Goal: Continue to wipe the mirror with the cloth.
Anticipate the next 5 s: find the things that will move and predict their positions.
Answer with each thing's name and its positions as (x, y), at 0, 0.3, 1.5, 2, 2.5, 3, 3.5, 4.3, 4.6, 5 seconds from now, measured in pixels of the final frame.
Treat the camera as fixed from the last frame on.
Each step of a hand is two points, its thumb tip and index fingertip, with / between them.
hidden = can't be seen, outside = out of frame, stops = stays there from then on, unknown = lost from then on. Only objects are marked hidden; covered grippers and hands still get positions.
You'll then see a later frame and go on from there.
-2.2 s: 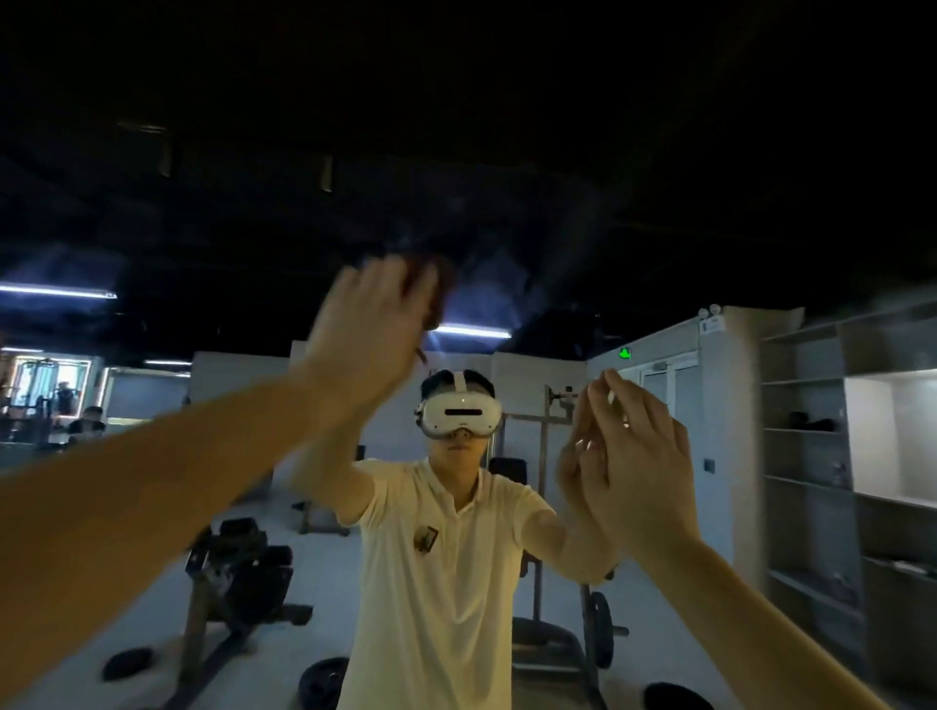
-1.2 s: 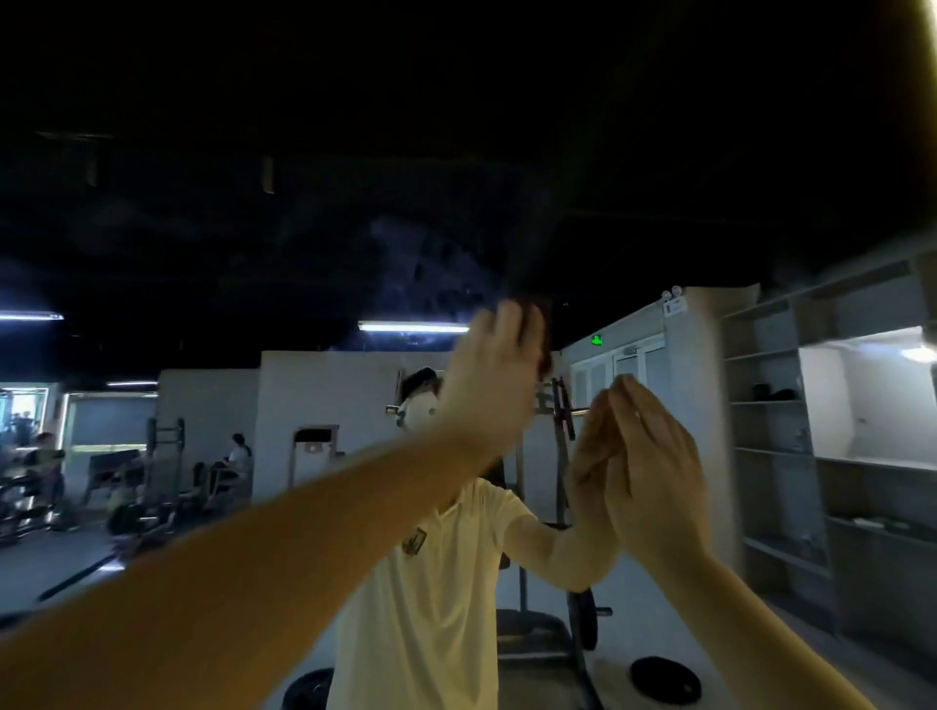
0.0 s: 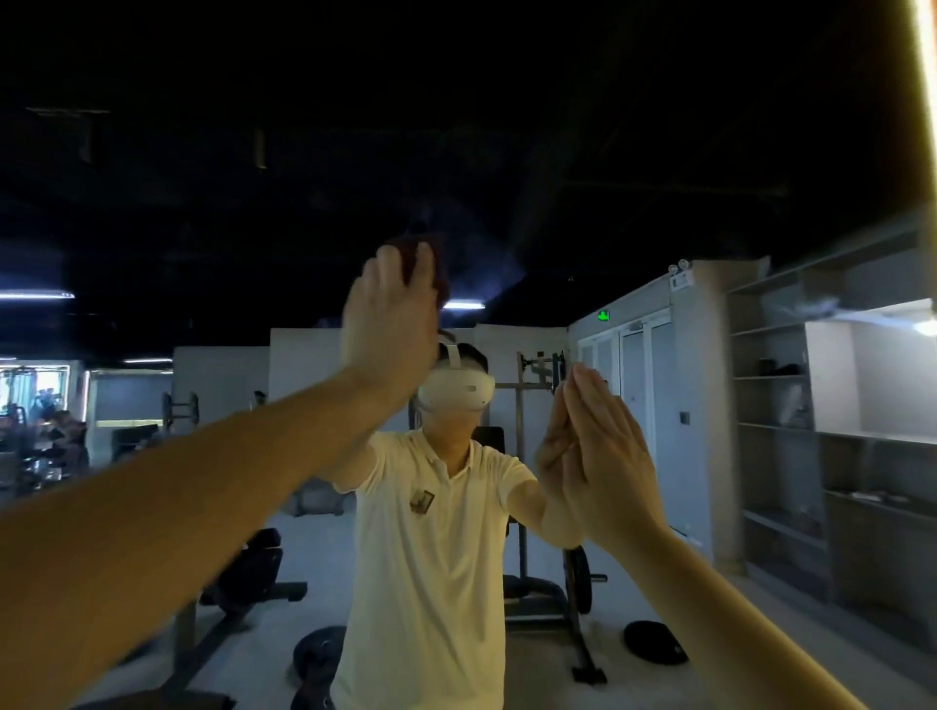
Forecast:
dark red cloth: (425, 263) (566, 407) (341, 537) (395, 645) outside (514, 689) outside (657, 422) (667, 397) (581, 231)
left hand: (430, 319)/(416, 252) (551, 450)/(565, 392) (361, 563)/(315, 518) (410, 674)/(405, 643) outside outside/(484, 656) outside (640, 449)/(653, 389) (672, 431)/(659, 378) (576, 259)/(554, 212)
right hand: (566, 432)/(570, 378) (571, 442)/(588, 389) (549, 576)/(565, 490) (585, 684)/(580, 579) outside/(582, 622) (745, 706)/(715, 613) outside/(743, 672) (761, 520)/(737, 469) (739, 397)/(709, 349) (703, 400)/(689, 354)

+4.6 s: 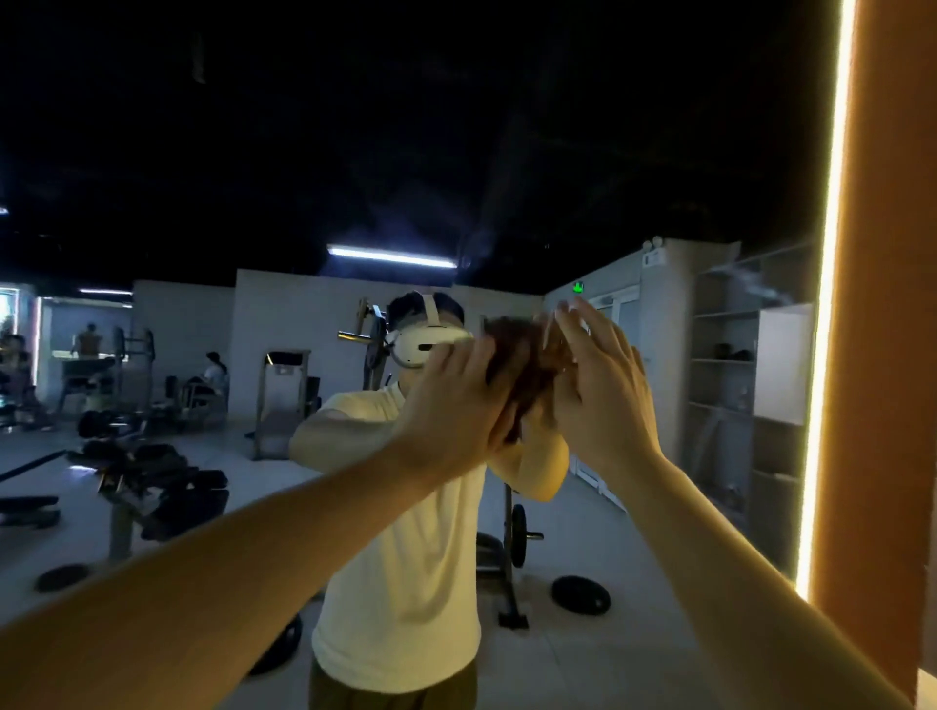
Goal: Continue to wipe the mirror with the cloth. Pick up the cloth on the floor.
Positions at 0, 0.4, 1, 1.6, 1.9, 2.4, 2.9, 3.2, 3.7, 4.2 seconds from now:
dark red cloth: (515, 359) (440, 170) (467, 180) (481, 242) (569, 358) (500, 627) outside outside hidden hidden
left hand: (515, 394)/(510, 338) (434, 202)/(411, 146) (463, 222)/(439, 163) (468, 279)/(460, 215) (557, 394)/(557, 334) (465, 684)/(492, 626) outside outside unknown
right hand: (566, 362)/(559, 312) (540, 363)/(546, 316) (567, 330)/(561, 295) (560, 351)/(554, 313) (581, 420)/(571, 398) (530, 660)/(520, 682) outside outside unknown

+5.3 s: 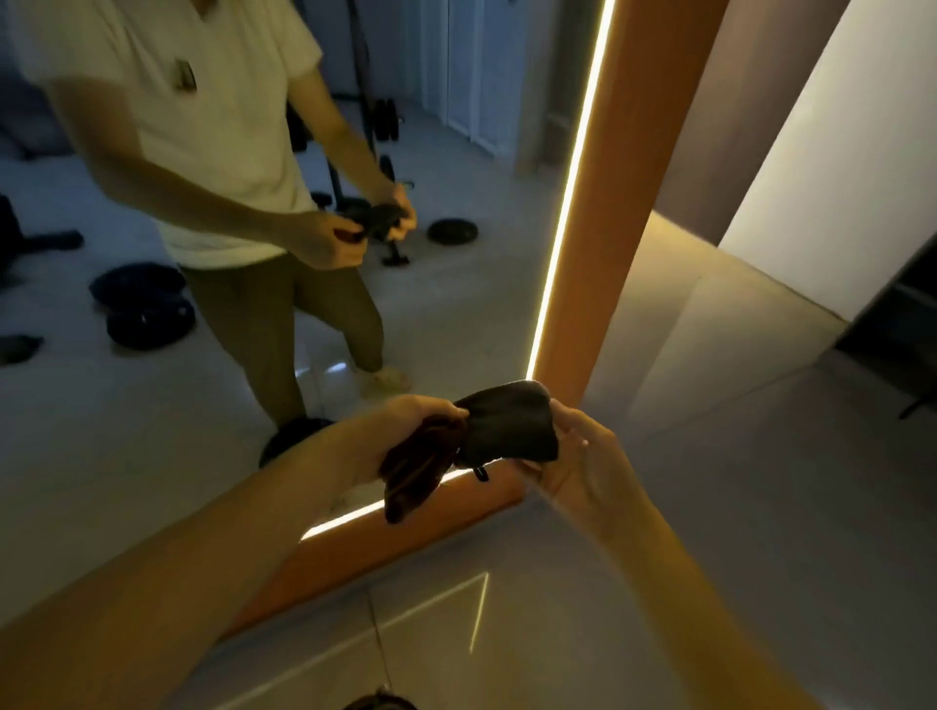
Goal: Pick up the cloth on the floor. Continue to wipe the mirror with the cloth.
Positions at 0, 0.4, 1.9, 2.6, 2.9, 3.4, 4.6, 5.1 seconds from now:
dark red cloth: (419, 466) (363, 241) outside outside outside outside outside outside
dark gray cloth: (507, 425) (561, 159) outside outside outside outside outside outside
left hand: (472, 416)/(462, 441) (416, 151)/(408, 158) outside outside outside outside outside outside
right hand: (546, 407)/(517, 400) (588, 136)/(579, 124) outside outside outside outside outside outside

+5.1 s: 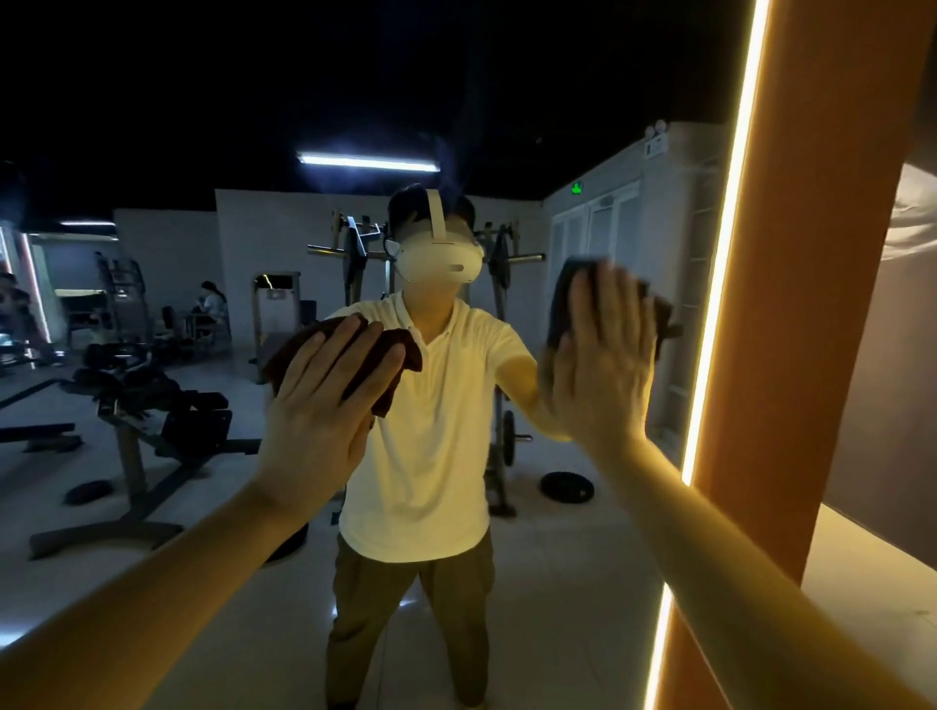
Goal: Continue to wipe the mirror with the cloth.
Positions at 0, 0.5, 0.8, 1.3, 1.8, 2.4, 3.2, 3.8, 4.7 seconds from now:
dark red cloth: (369, 366) (412, 432) (414, 434) (433, 479) (429, 482) (431, 487) (389, 544) (389, 588) (432, 659)
dark gray cloth: (603, 305) (593, 440) (620, 438) (624, 396) (626, 406) (606, 517) (552, 583) (576, 663) (599, 602)
left hand: (363, 389)/(385, 339) (409, 458)/(440, 415) (416, 463)/(441, 419) (432, 509)/(470, 471) (437, 509)/(470, 470) (440, 507)/(476, 476) (381, 572)/(413, 547) (383, 603)/(402, 579) (425, 671)/(451, 664)
right hand: (559, 327)/(580, 272) (545, 463)/(559, 411) (591, 452)/(632, 417) (591, 412)/(634, 375) (602, 417)/(649, 388) (580, 526)/(621, 495) (525, 587)/(562, 544) (545, 665)/(582, 635) (567, 604)/(597, 571)

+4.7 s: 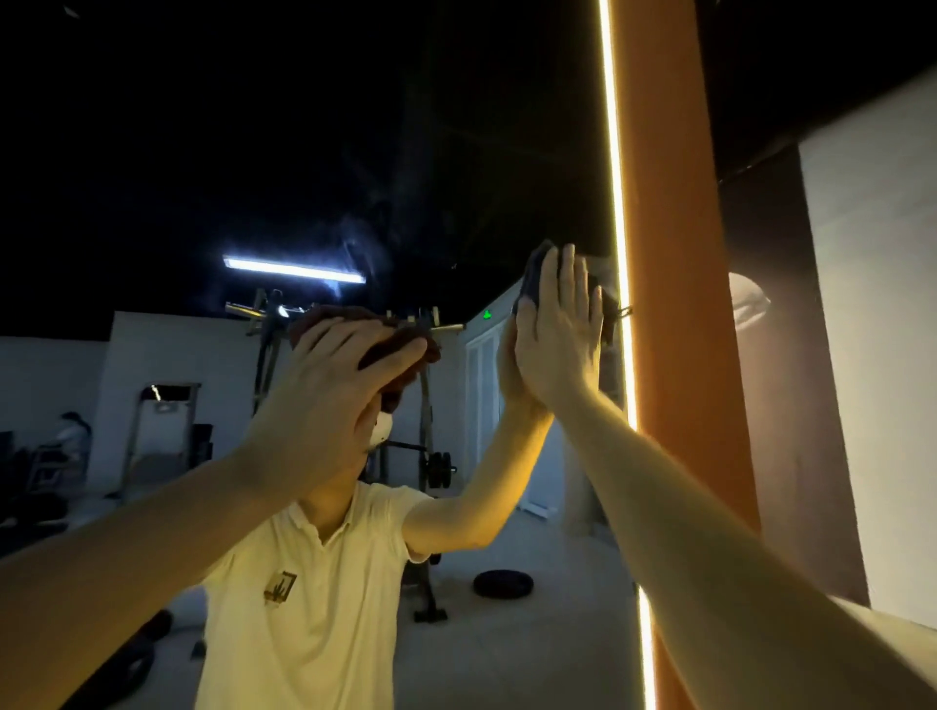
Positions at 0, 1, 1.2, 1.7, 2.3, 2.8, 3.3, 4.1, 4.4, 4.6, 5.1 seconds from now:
dark red cloth: (384, 351) (309, 401) (301, 401) (315, 440) (312, 558) (299, 587) (289, 596) (298, 610) (320, 638) (330, 695) outside
dark gray cloth: (564, 293) (535, 306) (450, 341) (520, 407) (483, 581) (498, 567) (538, 525) (554, 460) outside (563, 603) outside
left hand: (371, 397)/(409, 339) (302, 446)/(328, 382) (295, 449)/(324, 386) (320, 495)/(349, 427) (300, 622)/(348, 532) (272, 661)/(330, 574) (281, 666)/(331, 582) (303, 655)/(344, 583) (330, 681)/(369, 613) outside/(383, 670) outside
right hand: (533, 300)/(557, 257) (502, 308)/(511, 258) (400, 374)/(401, 308) (460, 418)/(492, 359) (431, 599)/(471, 529) (475, 578)/(516, 526) (528, 557)/(564, 503) (555, 472)/(566, 457) outside (567, 599)/(581, 570) outside

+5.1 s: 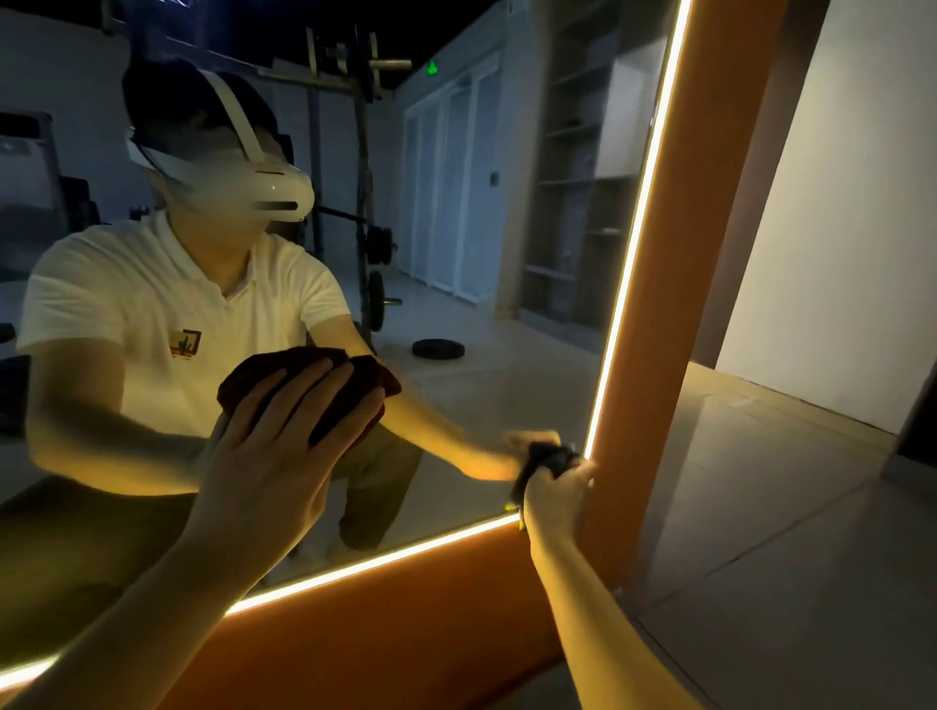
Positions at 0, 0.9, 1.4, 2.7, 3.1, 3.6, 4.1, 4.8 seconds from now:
dark red cloth: (316, 395) (161, 413) (153, 440) (106, 469) (28, 471) outside outside outside
dark gray cloth: (545, 468) (307, 449) (297, 473) (229, 554) (510, 451) outside (295, 472) (233, 517)
left hand: (317, 437)/(365, 378) (169, 448)/(173, 377) (156, 481)/(163, 407) (99, 516)/(86, 429) (0, 508)/outside outside outside outside
right hand: (546, 471)/(562, 458) (294, 485)/(297, 456) (283, 510)/(293, 476) (232, 592)/(217, 584) (506, 470)/(521, 450) outside (241, 485)/(292, 465) (219, 549)/(251, 508)

